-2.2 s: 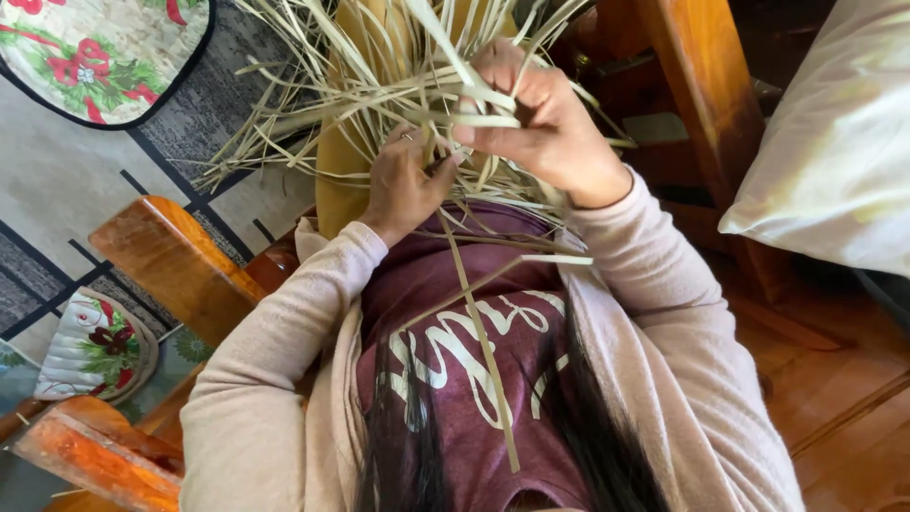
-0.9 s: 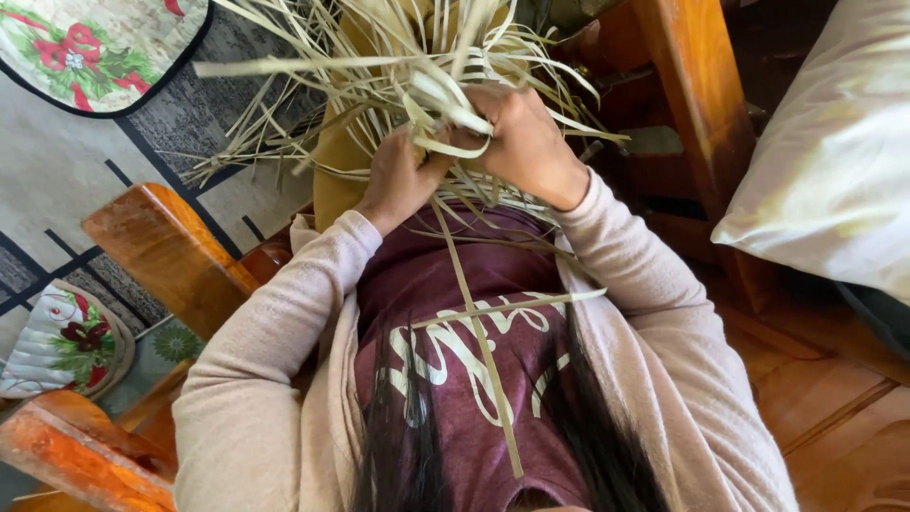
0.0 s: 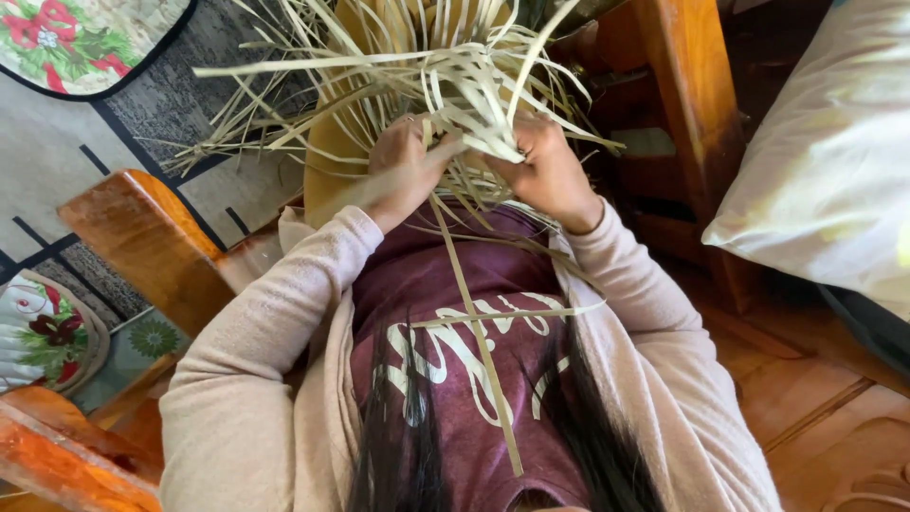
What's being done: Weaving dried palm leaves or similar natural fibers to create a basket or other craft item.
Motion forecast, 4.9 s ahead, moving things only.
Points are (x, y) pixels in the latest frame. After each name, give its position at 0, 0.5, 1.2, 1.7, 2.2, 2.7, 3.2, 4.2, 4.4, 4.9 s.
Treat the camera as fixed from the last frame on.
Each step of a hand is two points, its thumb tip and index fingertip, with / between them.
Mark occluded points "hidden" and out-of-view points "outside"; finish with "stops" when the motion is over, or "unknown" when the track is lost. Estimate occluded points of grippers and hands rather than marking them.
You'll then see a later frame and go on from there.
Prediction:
partly woven dried palm leaf piece: (441, 111) (451, 125) (458, 117) (466, 114) (502, 122) (489, 104) (479, 97) (470, 101) (471, 95) (457, 118)
left hand: (469, 133)/(432, 162) (476, 164)/(467, 162) (478, 151)/(463, 141) (476, 158)/(477, 147) (502, 138)/(491, 108) outside (462, 107)/(455, 76) (502, 179)/(507, 173) (494, 166)/(499, 165) (481, 179)/(498, 169)
right hand: (469, 153)/(481, 157) (542, 102)/(553, 75) (476, 133)/(474, 121) (470, 135)/(479, 125) (557, 135)/(561, 124) (536, 223)/(537, 214) (562, 186)/(560, 214) (476, 98)/(470, 89) (481, 80)/(476, 63) (476, 104)/(467, 80)

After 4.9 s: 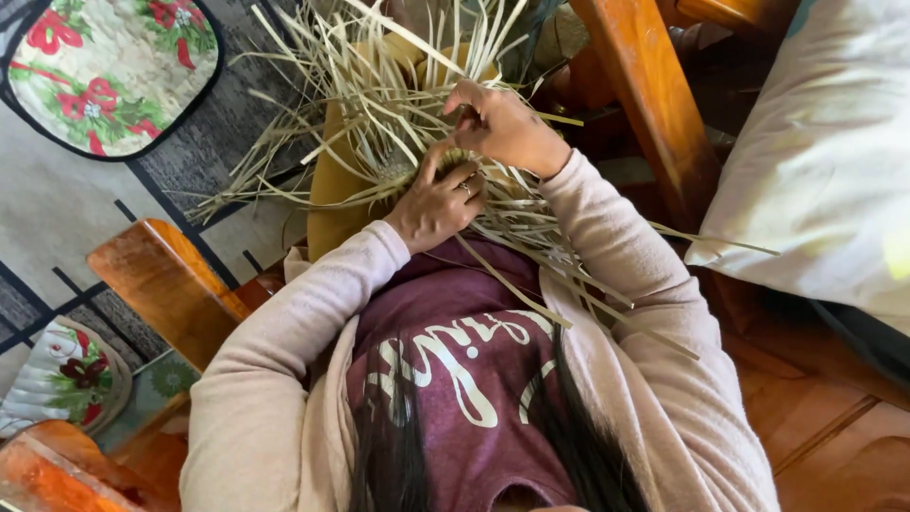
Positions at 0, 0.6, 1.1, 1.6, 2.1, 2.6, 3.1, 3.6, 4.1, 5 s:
partly woven dried palm leaf piece: (441, 149) (437, 141) (435, 141) (444, 120) (463, 107) (419, 160) (408, 162) (416, 152) (436, 153) (430, 152)
left hand: (469, 205)/(483, 194) (475, 192)/(493, 185) (484, 192)/(507, 172) (457, 131)/(452, 123) (457, 129)/(462, 123) (387, 169)/(384, 171) (390, 181)/(389, 185) (394, 178)/(402, 173) (398, 194)/(408, 186) (401, 179)/(398, 180)
right hand: (455, 136)/(445, 116) (345, 167)/(348, 175) (460, 135)/(451, 134) (460, 136)/(456, 137) (465, 150)/(467, 149) (455, 164)/(452, 170) (443, 162)/(444, 160) (420, 187)/(434, 194) (420, 217)/(433, 215) (438, 177)/(444, 182)

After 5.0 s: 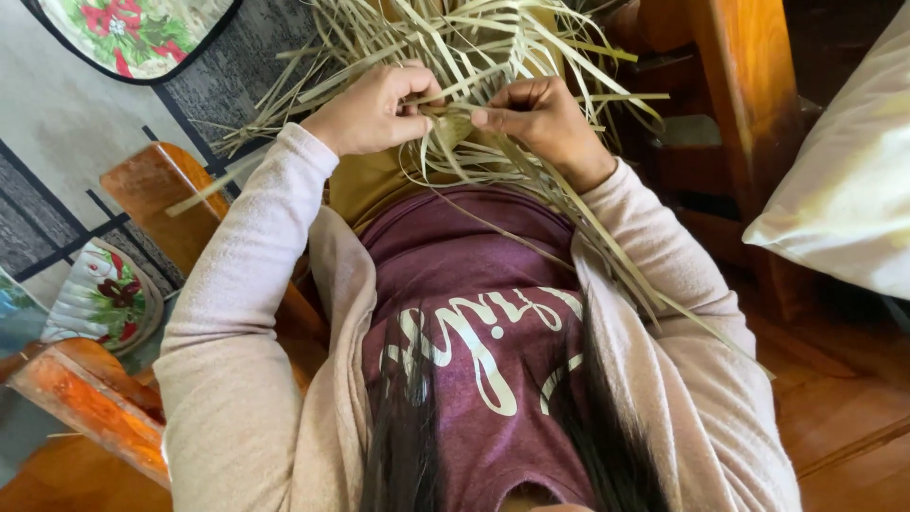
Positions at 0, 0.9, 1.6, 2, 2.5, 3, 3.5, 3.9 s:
partly woven dried palm leaf piece: (469, 92) (482, 95) (465, 102) (465, 100) (478, 91) (472, 86) (508, 74) (511, 64)
left hand: (434, 122)/(430, 123) (453, 118)/(440, 124) (449, 131)/(443, 137) (450, 133)/(450, 142) (444, 131)/(445, 131) (450, 120)/(445, 128) (462, 130)/(458, 135) (462, 122)/(462, 126)
right hand: (476, 122)/(482, 129) (465, 159)/(471, 157) (455, 113)/(471, 115) (431, 85)/(463, 97) (455, 168)/(458, 160) (467, 145)/(477, 143) (470, 155)/(484, 150) (475, 146)/(493, 150)

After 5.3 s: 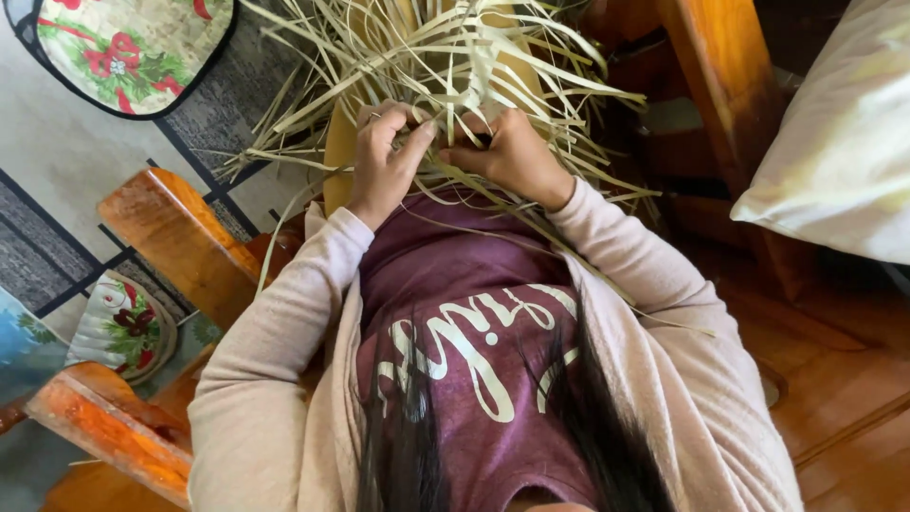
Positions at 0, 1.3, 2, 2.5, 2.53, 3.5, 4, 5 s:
partly woven dried palm leaf piece: (455, 92) (463, 98) (458, 92) (463, 82) (463, 80) (468, 111) (459, 112) (469, 105)
left hand: (434, 125)/(432, 134) (456, 124)/(445, 126) (442, 119)/(439, 127) (452, 115)/(437, 114) (449, 114)/(437, 117) (477, 153)/(474, 125) (467, 143)/(475, 136) (470, 130)/(471, 115)
right hand: (437, 153)/(436, 141) (449, 101)/(452, 118) (453, 134)/(460, 142) (464, 125)/(472, 119) (461, 138)/(471, 128) (461, 99)/(456, 85) (467, 105)/(472, 97) (481, 153)/(481, 157)

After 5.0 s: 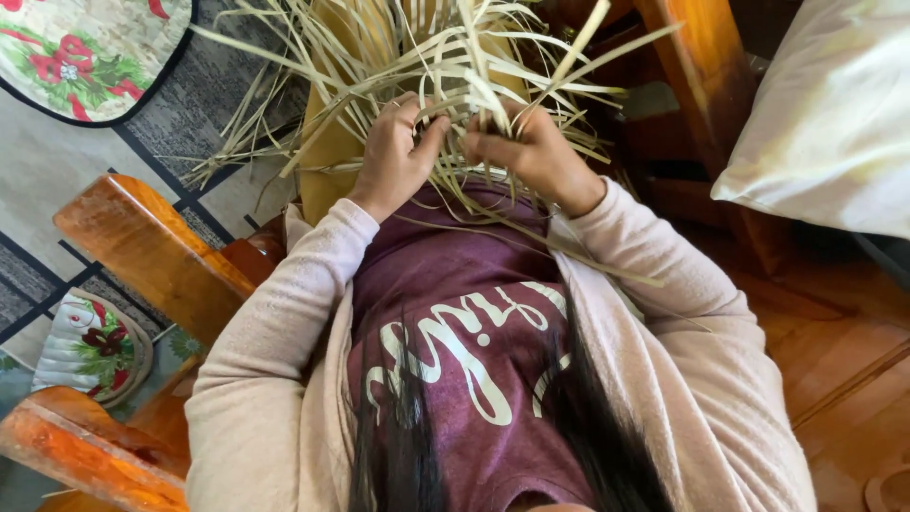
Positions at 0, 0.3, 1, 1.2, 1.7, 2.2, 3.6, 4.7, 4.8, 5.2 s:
partly woven dried palm leaf piece: (448, 97) (447, 92) (445, 99) (442, 98) (450, 102) (466, 112) (442, 52) (438, 69) stops
left hand: (450, 122)/(450, 107) (466, 138)/(460, 108) (461, 147)/(463, 127) (459, 148)/(443, 158) (460, 137)/(455, 146) (479, 139)/(457, 154) (474, 21)/outside outside/(427, 12) outside/(427, 5) outside/(435, 2)
right hand: (463, 145)/(464, 148) (479, 118)/(484, 138) (456, 112)/(454, 117) (447, 100)/(461, 104) (464, 152)/(459, 127) (477, 172)/(477, 167) unknown

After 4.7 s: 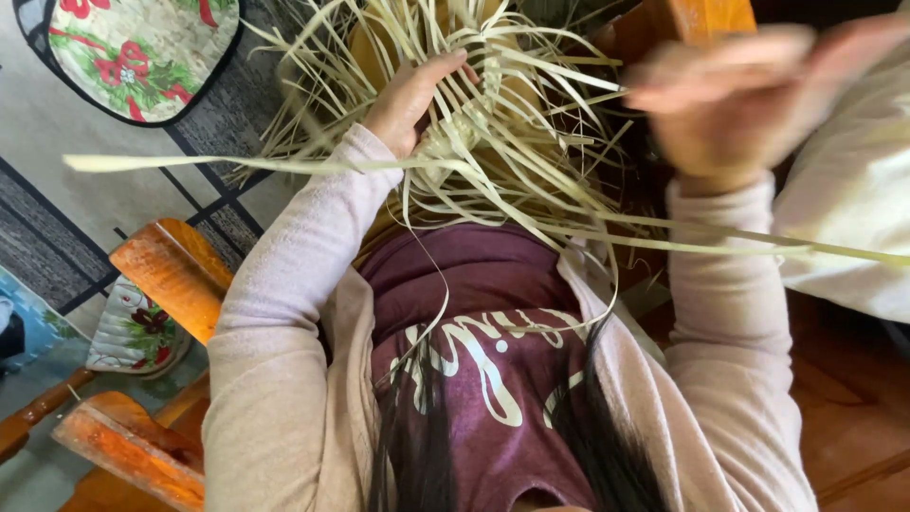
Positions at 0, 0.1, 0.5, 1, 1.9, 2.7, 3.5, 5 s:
partly woven dried palm leaf piece: (466, 114) (466, 117) (462, 115) (458, 114) (476, 114) (486, 106) (485, 114) (496, 141)
left hand: (470, 52)/(459, 55) (478, 56)/(460, 51) (452, 23)/(466, 56) (329, 44)/(351, 60) (425, 141)/(425, 133) (433, 146)/(426, 147) (450, 141)/(432, 147) (449, 158)/(449, 146)
right hand: (817, 88)/(766, 58) (534, 171)/(509, 102) (568, 218)/(518, 206) (627, 217)/(604, 207) (513, 149)/(503, 134) (467, 194)/(461, 189) (485, 207)/(465, 206) (564, 87)/(569, 117)

